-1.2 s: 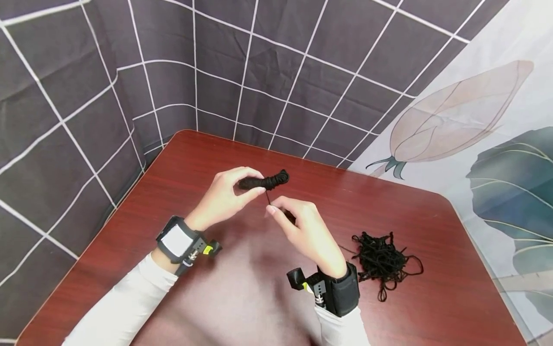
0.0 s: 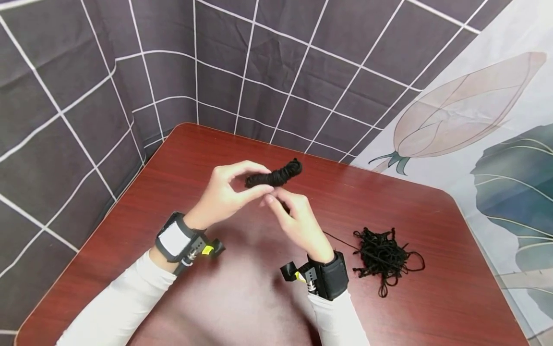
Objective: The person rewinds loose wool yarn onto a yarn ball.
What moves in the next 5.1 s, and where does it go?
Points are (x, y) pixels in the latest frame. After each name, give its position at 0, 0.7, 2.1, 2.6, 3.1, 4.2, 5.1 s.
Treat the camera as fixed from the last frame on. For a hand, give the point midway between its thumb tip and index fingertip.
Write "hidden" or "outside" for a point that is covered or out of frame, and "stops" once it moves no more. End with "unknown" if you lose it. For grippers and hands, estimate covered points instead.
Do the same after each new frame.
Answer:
black wound yarn bundle: (275, 177) (286, 210) (274, 195) (288, 226) (276, 184) (286, 223) (276, 183)
left hand: (273, 183) (283, 211) (279, 198) (283, 227) (274, 191) (281, 223) (272, 189)
right hand: (269, 201) (303, 200) (288, 203) (298, 198) (279, 203) (300, 205) (274, 207)

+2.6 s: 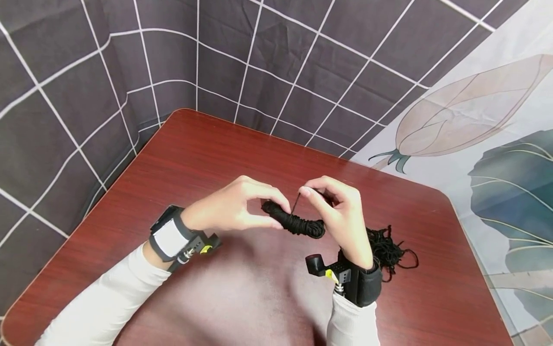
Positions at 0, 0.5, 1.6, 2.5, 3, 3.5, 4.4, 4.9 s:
black wound yarn bundle: (292, 221) (283, 178) (290, 218) (282, 176) (283, 189) (284, 201) (275, 175) (285, 211)
left hand: (287, 222) (280, 184) (285, 218) (278, 182) (280, 189) (278, 198) (272, 176) (279, 209)
right hand: (304, 193) (283, 197) (305, 200) (278, 201) (313, 201) unknown

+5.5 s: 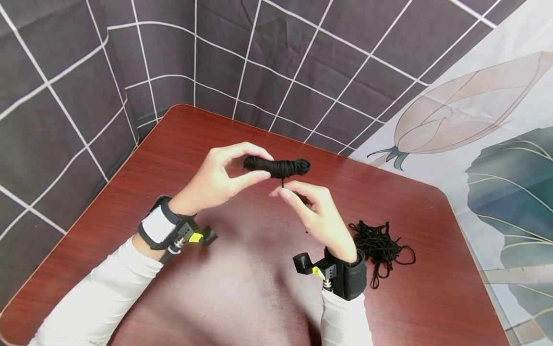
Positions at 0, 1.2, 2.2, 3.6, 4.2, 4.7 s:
black wound yarn bundle: (276, 167) (282, 185) (287, 208) (283, 204) (275, 168) (271, 166)
left hand: (273, 171) (275, 184) (279, 206) (278, 202) (269, 170) (270, 167)
right hand: (281, 195) (289, 193) (304, 192) (314, 186) (286, 191) (302, 195)

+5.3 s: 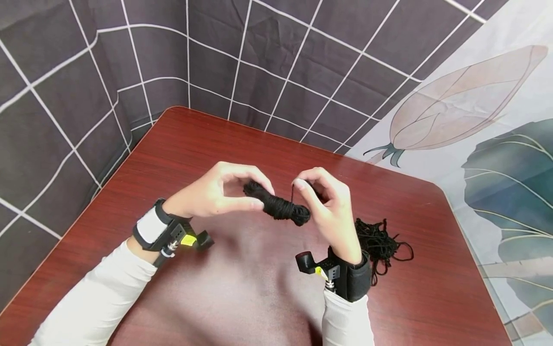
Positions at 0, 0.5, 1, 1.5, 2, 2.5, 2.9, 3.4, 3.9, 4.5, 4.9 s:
black wound yarn bundle: (277, 206) (264, 157) (271, 185) (278, 206) (267, 164) (273, 190) (281, 212) (269, 168) (272, 179) (284, 205) (269, 169)
left hand: (269, 202) (259, 160) (270, 185) (271, 202) (262, 167) (271, 191) (275, 209) (266, 171) (271, 182) (276, 204) (268, 172)
right hand: (299, 184) (274, 189) (291, 193) (292, 188) (271, 196) (298, 194) (296, 192) (272, 194) (296, 191) (289, 186) (261, 200)

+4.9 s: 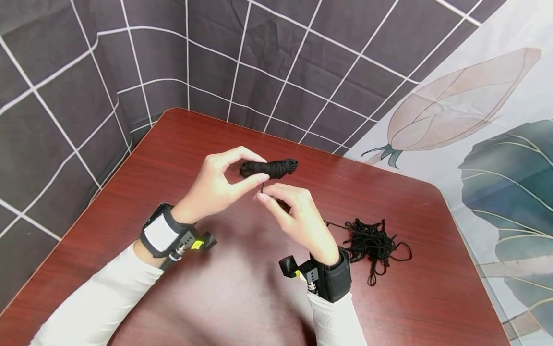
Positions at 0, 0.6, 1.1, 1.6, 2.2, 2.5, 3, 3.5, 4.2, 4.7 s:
black wound yarn bundle: (269, 169) (285, 216) (287, 200) (269, 164) (291, 229) (290, 201) (274, 175) (291, 220) (275, 166) (287, 206)
left hand: (268, 172) (281, 210) (278, 197) (266, 168) (280, 222) (277, 201) (268, 178) (279, 214) (268, 170) (279, 206)
right hand: (261, 200) (294, 194) (282, 190) (270, 202) (302, 196) (286, 191) (280, 202) (303, 188) (275, 203) (309, 193)

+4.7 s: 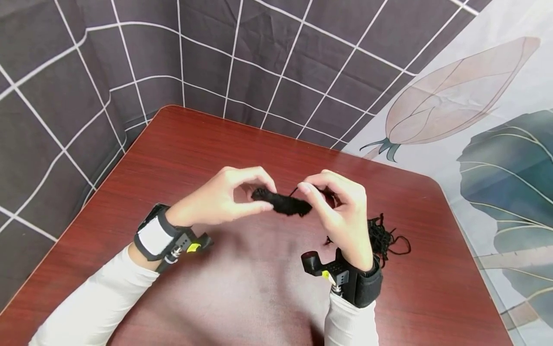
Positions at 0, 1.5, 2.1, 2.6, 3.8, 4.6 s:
black wound yarn bundle: (283, 203) (284, 221) (274, 173) (272, 182) (258, 149) (281, 219)
left hand: (274, 203) (277, 216) (263, 174) (269, 183) (249, 152) (273, 213)
right hand: (304, 189) (294, 192) (260, 199) (279, 203) (270, 199) (302, 186)

